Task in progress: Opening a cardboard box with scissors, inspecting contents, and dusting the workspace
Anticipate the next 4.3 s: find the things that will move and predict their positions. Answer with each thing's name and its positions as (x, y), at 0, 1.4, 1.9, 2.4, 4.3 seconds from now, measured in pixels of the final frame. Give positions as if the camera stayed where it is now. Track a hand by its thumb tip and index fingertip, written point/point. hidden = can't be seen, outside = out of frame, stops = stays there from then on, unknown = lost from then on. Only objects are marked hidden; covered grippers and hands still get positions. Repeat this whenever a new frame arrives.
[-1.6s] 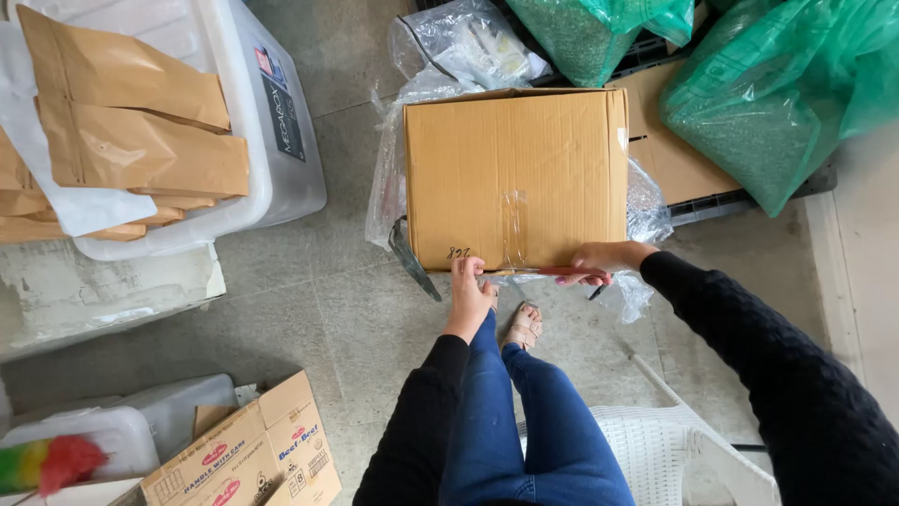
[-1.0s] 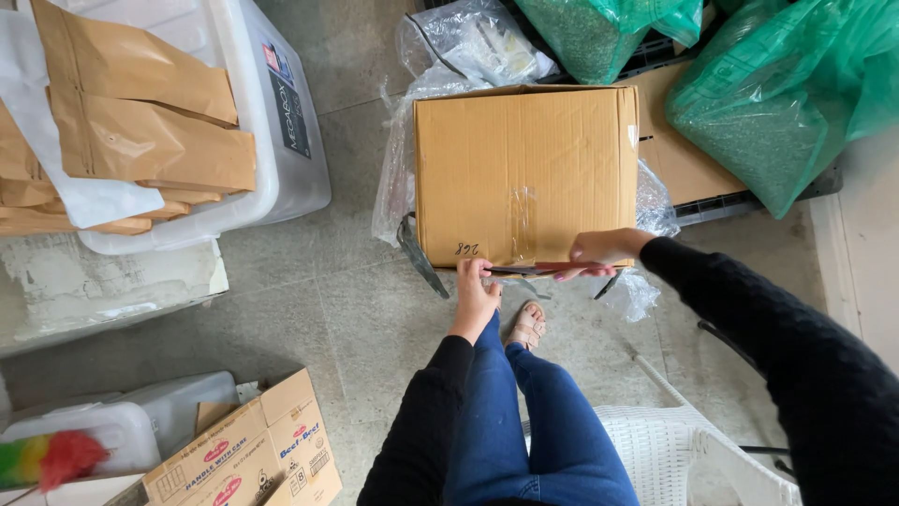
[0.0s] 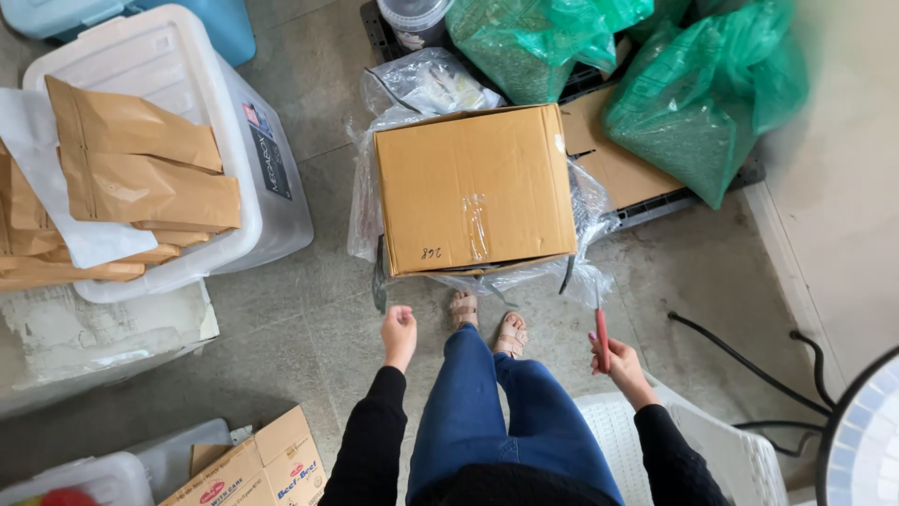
brown cardboard box: (475, 190) (475, 190) (475, 190) (491, 209) hidden
red-handled scissors: (600, 320) (463, 426) (490, 321) (495, 229) hidden
clear plastic wrap with black straps: (587, 225) (587, 225) (587, 225) (587, 225) (449, 126)
left hand: (409, 313)/(408, 308) (337, 385)/(343, 374) (386, 240)/(394, 234) (427, 93)/(432, 92) (383, 115)/(403, 94)
right hand: (589, 336)/(590, 348) (446, 443)/(454, 455) (475, 336)/(476, 356) (473, 231)/(467, 248) unknown

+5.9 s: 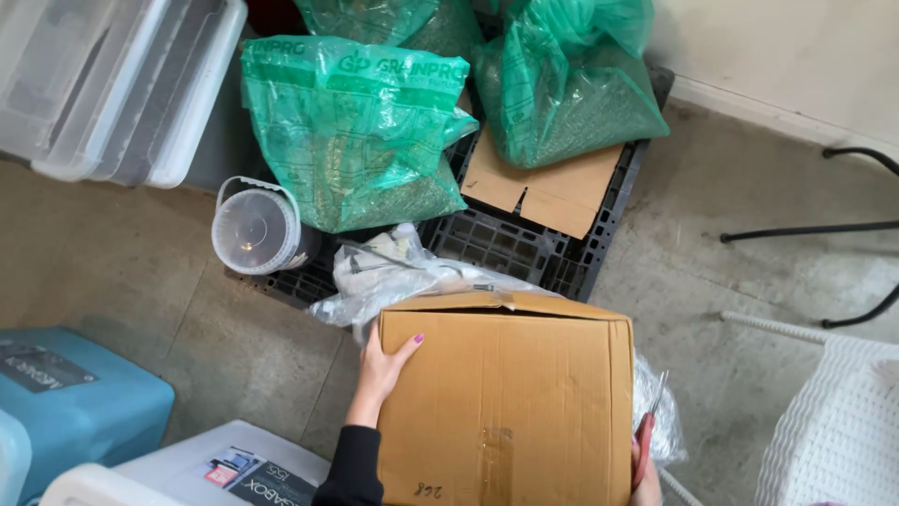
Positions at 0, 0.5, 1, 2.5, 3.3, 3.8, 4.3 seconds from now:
brown cardboard box: (506, 405) (507, 387) (507, 371) (518, 250) (558, 249) (528, 294) (476, 408)
red-handled scissors: (648, 424) hidden hidden (711, 259) (748, 219) (712, 326) (639, 357)
left hand: (420, 339)/(386, 314) (342, 412)/(346, 409) (349, 394)/(371, 382) (385, 197)/(400, 188) (453, 162)/(466, 159) (388, 268)/(386, 251) (319, 404)/(327, 416)

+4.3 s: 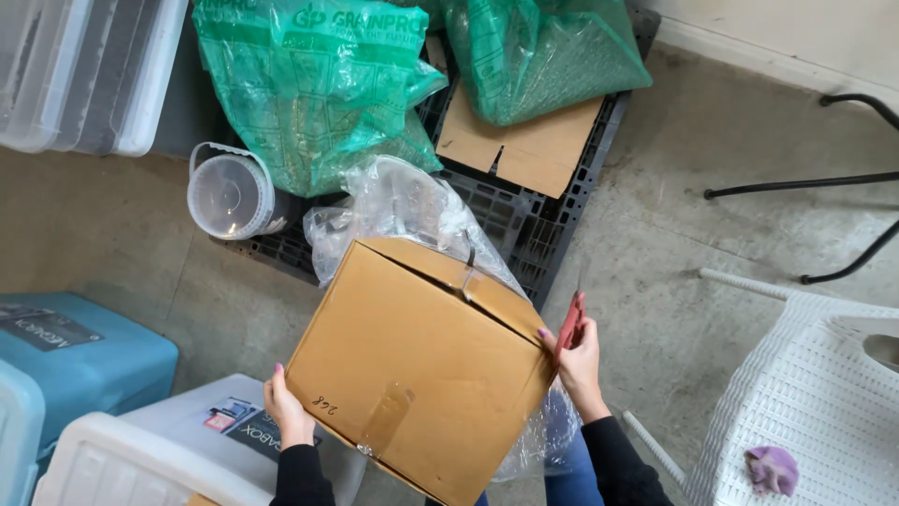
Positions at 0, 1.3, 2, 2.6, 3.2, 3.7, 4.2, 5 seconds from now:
brown cardboard box: (419, 365) (411, 377) (424, 334) (436, 278) (435, 261) (415, 279) (424, 274) (440, 267)
red-handled scissors: (573, 316) (551, 384) (592, 282) (463, 242) (460, 203) (455, 198) (471, 182) (489, 164)
clear plastic wrap with black straps: (421, 218) (421, 218) (421, 218) (421, 218) (464, 397) (435, 404) (436, 404) (448, 410)
left hand: (274, 363)/(282, 374) (259, 411)/(266, 414) (283, 337)/(286, 337) (362, 266)/(326, 242) (420, 379)/(409, 352) (399, 429)/(396, 421) (398, 431)/(396, 423) (397, 436)/(393, 426)
right hand: (541, 328)/(570, 331) (514, 406)/(541, 386) (561, 296)/(585, 300) (431, 277)/(469, 254) (453, 233)/(478, 220) (451, 228)/(475, 218) (468, 211)/(488, 204) (484, 194)/(506, 189)

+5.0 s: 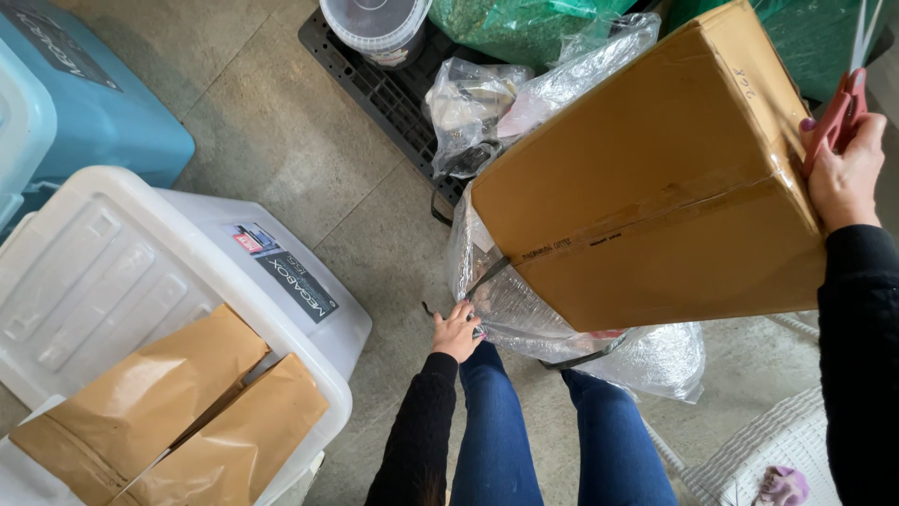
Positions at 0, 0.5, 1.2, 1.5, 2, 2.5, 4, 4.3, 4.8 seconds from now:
brown cardboard box: (660, 183) (660, 179) (691, 204) (662, 218) (712, 190) (738, 179) (732, 214) (725, 156) (712, 167)
red-handled scissors: (853, 87) (850, 95) (873, 206) (793, 242) (832, 167) outside outside outside outside
clear plastic wrap with black straps: (548, 330) (540, 323) (610, 316) (610, 316) (610, 316) (610, 316) (610, 316) (610, 316) (667, 266)
left hand: (484, 335)/(478, 323) (492, 334)/(484, 320) (708, 294)/(617, 243) (659, 305)/(577, 265) (705, 270)/(653, 217) (738, 70)/(718, 35) outside (751, 98)/(742, 52) (603, 159)/(557, 134)
right hand: (808, 121)/(844, 126) (803, 133)/(836, 135) (828, 211)/(813, 207) (760, 255)/(762, 240) (795, 195)/(839, 195) outside outside (898, 151)/outside (880, 195)/outside

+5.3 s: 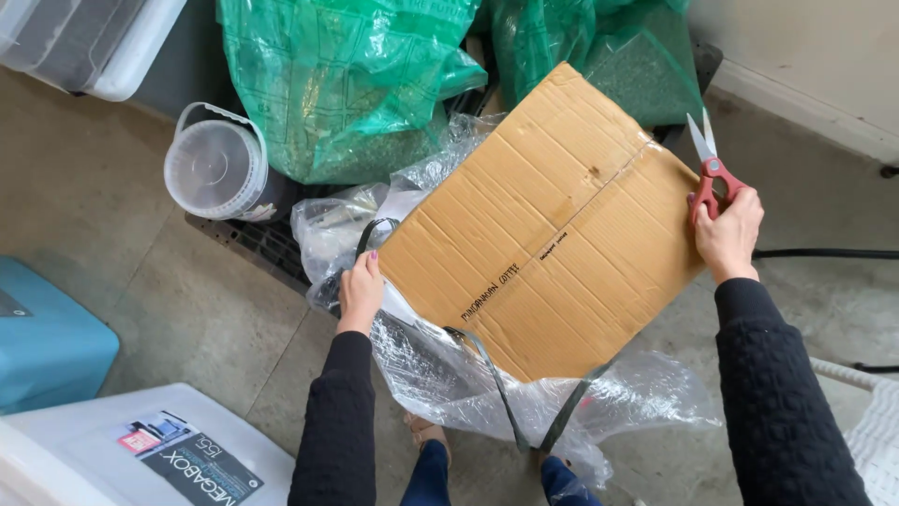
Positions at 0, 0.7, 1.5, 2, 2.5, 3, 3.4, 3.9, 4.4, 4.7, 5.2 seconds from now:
brown cardboard box: (541, 228) (542, 243) (550, 246) (550, 246) (550, 246) (550, 246) (550, 246) (550, 246) (545, 239) (535, 236) (561, 291)
red-handled scissors: (712, 169) (709, 173) (636, 437) (662, 458) (600, 398) (782, 361) (625, 336) (582, 247) (559, 268) stops
clear plastic wrap with black straps: (485, 396) (519, 454) (486, 459) (488, 446) (484, 443) (500, 450) (543, 452) (509, 443) (456, 407) stops
left hand: (371, 253)/(376, 253) (404, 378)/(405, 381) (450, 363)/(416, 347) (434, 349)/(437, 346) (449, 356)/(427, 343) (426, 368)/(416, 363) (472, 389)/(479, 390) (436, 362)/(429, 357) (373, 249)/(373, 246) (366, 239)/(368, 237) (376, 226)/(374, 231)
right hand: (698, 195)/(730, 197) (702, 205)/(734, 201) (624, 442)/(610, 453) (649, 474)/(641, 477) (610, 447)/(616, 430) (779, 416)/(794, 400) (633, 375)/(639, 373) (594, 284)/(605, 269) (695, 171)/(718, 175) (674, 179)/(694, 203) (689, 246)/(711, 274)

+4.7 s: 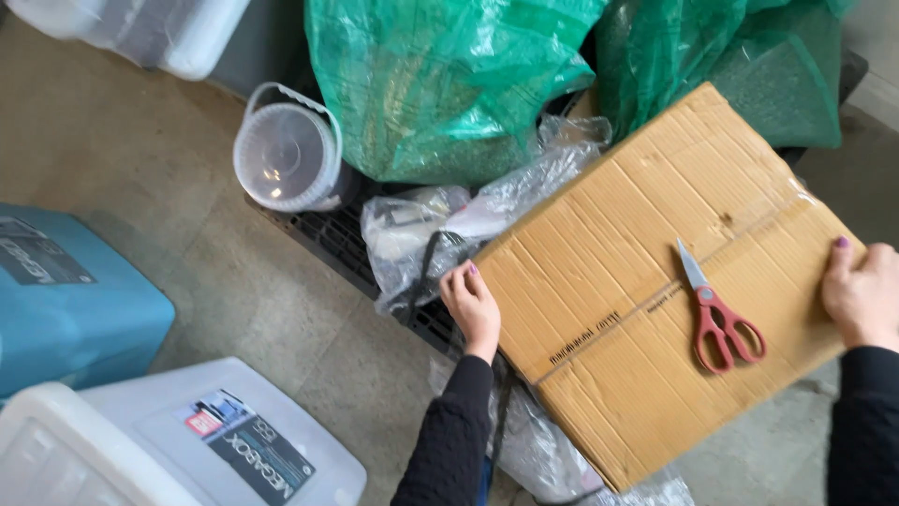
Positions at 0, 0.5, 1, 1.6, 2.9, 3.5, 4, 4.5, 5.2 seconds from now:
brown cardboard box: (667, 288) (668, 337) (649, 314) (637, 316) (651, 310) (671, 295) stops
clear plastic wrap with black straps: (548, 450) (548, 450) (536, 200) (517, 249) (422, 439) (408, 442) (459, 437) (465, 425) (433, 499)
left hand: (473, 272)/(472, 267) (479, 252)/(475, 257) (481, 261)/(485, 232) (447, 316)/(443, 321) outside outside (451, 474)/(465, 480) (483, 461)/(488, 459) outside
right hand: (846, 237)/(863, 266) (853, 319)/(873, 354) (591, 291)/(612, 258) (471, 335)/(479, 293) (463, 316)/(464, 278) (475, 456)/(507, 447) (477, 485)/(468, 471) outside (525, 439)/(520, 420)

